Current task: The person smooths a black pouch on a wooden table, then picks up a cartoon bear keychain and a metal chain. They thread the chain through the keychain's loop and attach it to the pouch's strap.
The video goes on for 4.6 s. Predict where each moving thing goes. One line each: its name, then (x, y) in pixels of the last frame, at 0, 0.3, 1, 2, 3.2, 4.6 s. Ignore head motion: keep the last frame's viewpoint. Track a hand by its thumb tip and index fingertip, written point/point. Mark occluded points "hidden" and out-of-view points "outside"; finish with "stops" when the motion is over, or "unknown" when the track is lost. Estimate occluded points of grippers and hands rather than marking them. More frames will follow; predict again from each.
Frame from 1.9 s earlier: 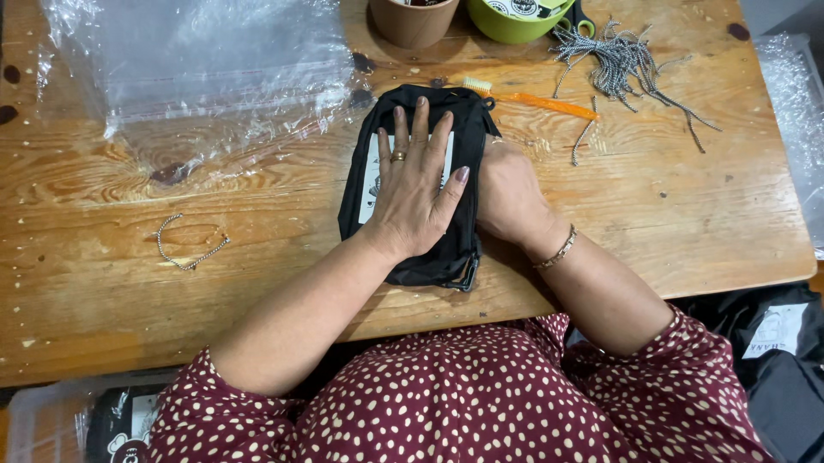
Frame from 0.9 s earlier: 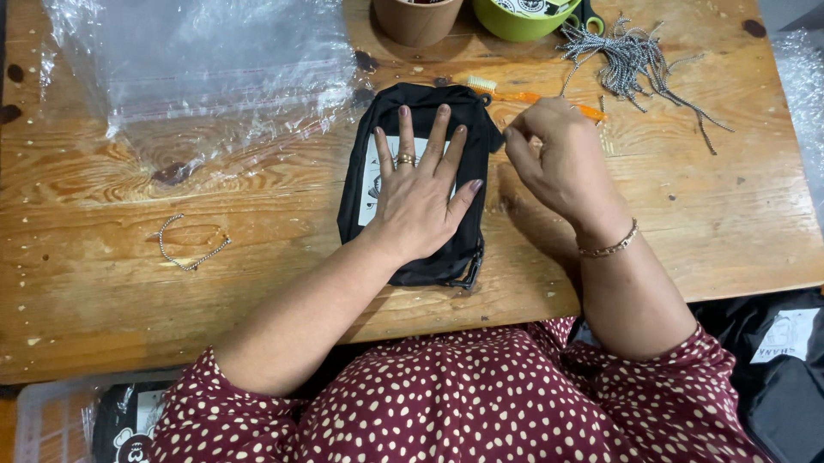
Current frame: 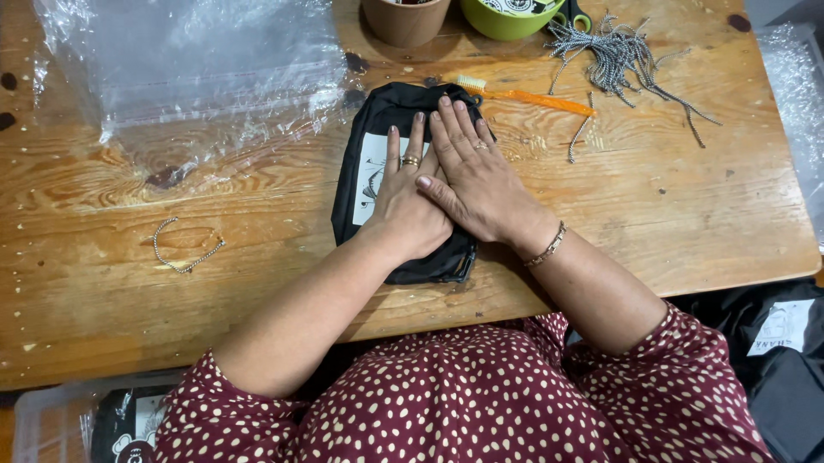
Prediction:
black pouch with white label: (411, 184) (413, 184) (399, 173) (398, 172) (406, 178) (443, 229)
left hand: (453, 201)/(462, 138) (459, 200)/(461, 137) (452, 161)/(434, 118) (452, 164)/(433, 118) (447, 163)/(439, 131) (453, 160)/(431, 115)
right hand: (415, 187)/(430, 119) (414, 189)/(429, 119) (451, 226)/(490, 218) (474, 231)/(485, 205) (461, 209)/(479, 200) (479, 125)/(474, 103)

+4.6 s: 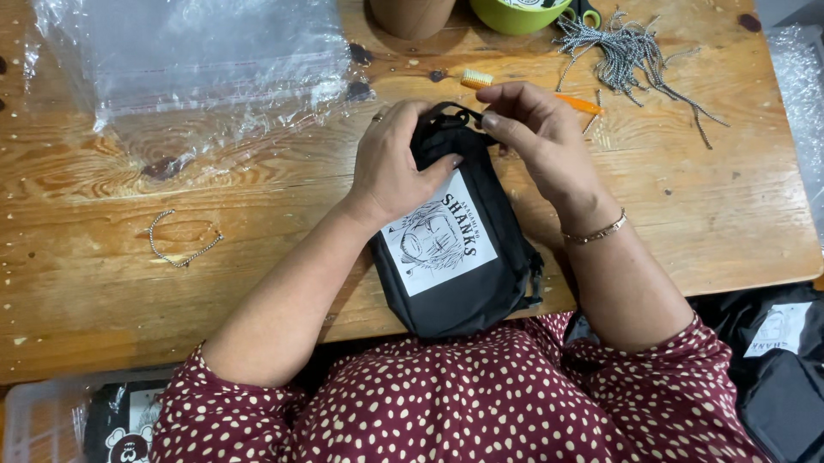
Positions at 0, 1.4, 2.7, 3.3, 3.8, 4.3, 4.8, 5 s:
black pouch with white label: (447, 226) (452, 245) (446, 243) (456, 250) (456, 250) (446, 242) (437, 201) (424, 187)
left hand: (458, 156)/(437, 109) (469, 152)/(458, 124) (435, 119)/(416, 87) (468, 151)/(456, 157) (471, 153)/(458, 154) (445, 126)/(410, 146) (434, 110)/(402, 62) (463, 145)/(445, 104)
right hand: (486, 120)/(481, 98) (487, 117)/(486, 88) (435, 151)/(441, 142) (454, 107)/(473, 123) (507, 69)/(531, 108) (472, 141)/(474, 125) (474, 152)/(490, 143) (466, 148)/(487, 137)

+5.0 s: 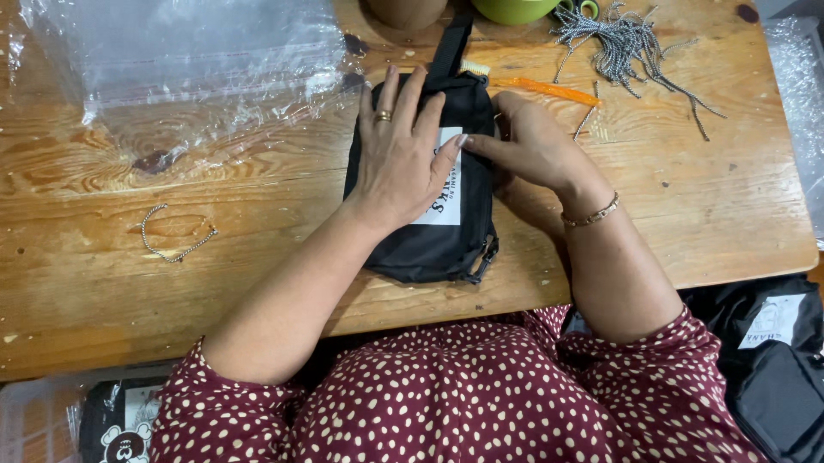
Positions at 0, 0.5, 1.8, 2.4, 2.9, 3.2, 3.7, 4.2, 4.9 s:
left hand: (460, 137)/(441, 95) (465, 160)/(450, 101) (455, 152)/(436, 96) (457, 152)/(437, 95) (454, 148)/(435, 91) (456, 147)/(436, 92) (455, 144)/(433, 88) (458, 141)/(430, 83) (462, 151)/(441, 87)
right hand: (462, 141)/(484, 129) (464, 127)/(460, 91) (464, 162)/(490, 168) (463, 160)/(477, 165) (468, 139)/(484, 145) (468, 130)/(468, 137) (467, 141)/(461, 135) (465, 144)/(443, 134) (463, 144)/(487, 159)

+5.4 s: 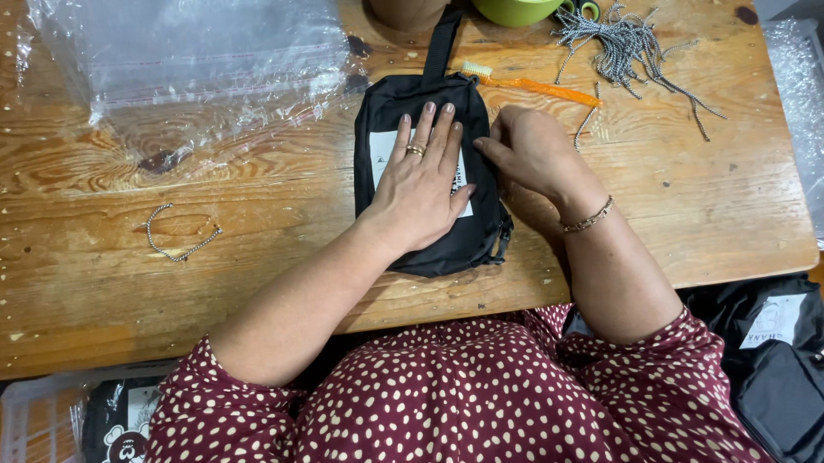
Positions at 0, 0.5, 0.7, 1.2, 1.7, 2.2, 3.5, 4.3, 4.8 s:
left hand: (473, 188)/(459, 126) (466, 193)/(460, 132) (464, 193)/(462, 127) (465, 191)/(439, 118) (453, 204)/(434, 123) (452, 201)/(436, 120) (460, 215)/(437, 110) (478, 207)/(437, 110) (456, 169)/(443, 121)
right hand: (480, 145)/(495, 142) (431, 153)/(440, 113) (426, 165)/(441, 109) (453, 132)/(451, 97) (419, 177)/(440, 117) (420, 179)/(438, 115) (448, 224)/(440, 172) (441, 170)/(443, 113) (455, 196)/(458, 135)

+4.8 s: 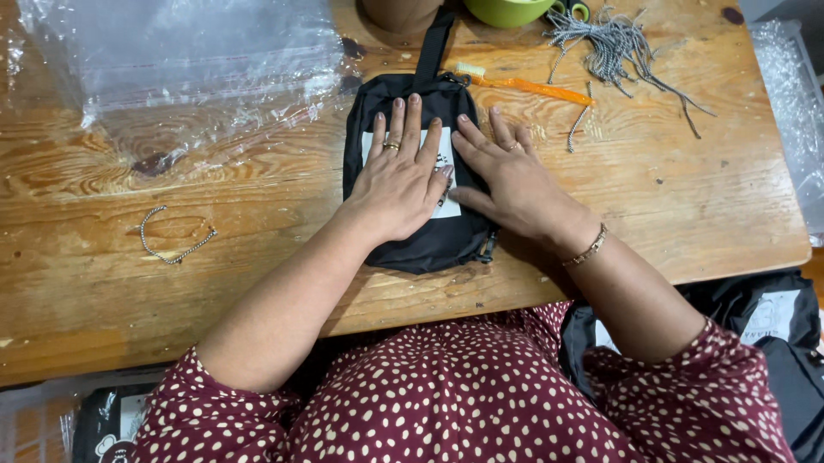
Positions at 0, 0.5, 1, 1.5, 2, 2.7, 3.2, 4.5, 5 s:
left hand: (451, 169)/(437, 121) (464, 179)/(433, 122) (468, 185)/(454, 170) (460, 190)/(460, 172) (438, 159)/(454, 136) (452, 159)/(456, 125) (463, 166)/(457, 126) (490, 238)/(455, 122) (490, 240)/(452, 121)
right hand: (451, 196)/(452, 135) (453, 201)/(453, 140) (368, 172)/(379, 123) (389, 157)/(387, 128) (459, 228)/(465, 139) (403, 226)/(432, 117) (425, 236)/(466, 105) (451, 151)/(442, 124) (461, 131)/(453, 106)

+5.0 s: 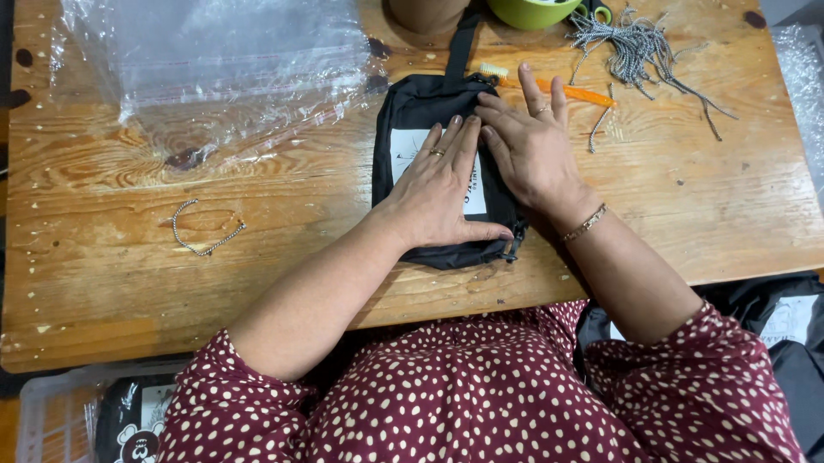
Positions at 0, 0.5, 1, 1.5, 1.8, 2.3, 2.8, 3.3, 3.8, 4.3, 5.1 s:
black pouch with white label: (445, 171) (445, 172) (441, 172) (440, 173) (467, 187) (489, 182) (464, 162) (463, 162) (465, 166) (452, 179) (432, 174)
left hand: (511, 239)/(476, 121) (512, 240)/(486, 137) (511, 236)/(466, 126) (492, 218)/(467, 132) (489, 179)/(449, 157) (494, 191)/(488, 148) (477, 187)/(441, 132) (481, 184)/(441, 127) (482, 186)/(451, 123) (488, 171)/(455, 135) (464, 171)/(444, 134)
right hand: (484, 131)/(477, 107) (415, 128)/(414, 96) (458, 170)/(464, 118) (497, 204)/(515, 171) (520, 186)/(517, 130) (485, 124)/(480, 118) (483, 147)/(488, 116) (514, 110)/(503, 77) (503, 105)/(482, 70) (480, 131)/(491, 111) (485, 124)/(484, 94)

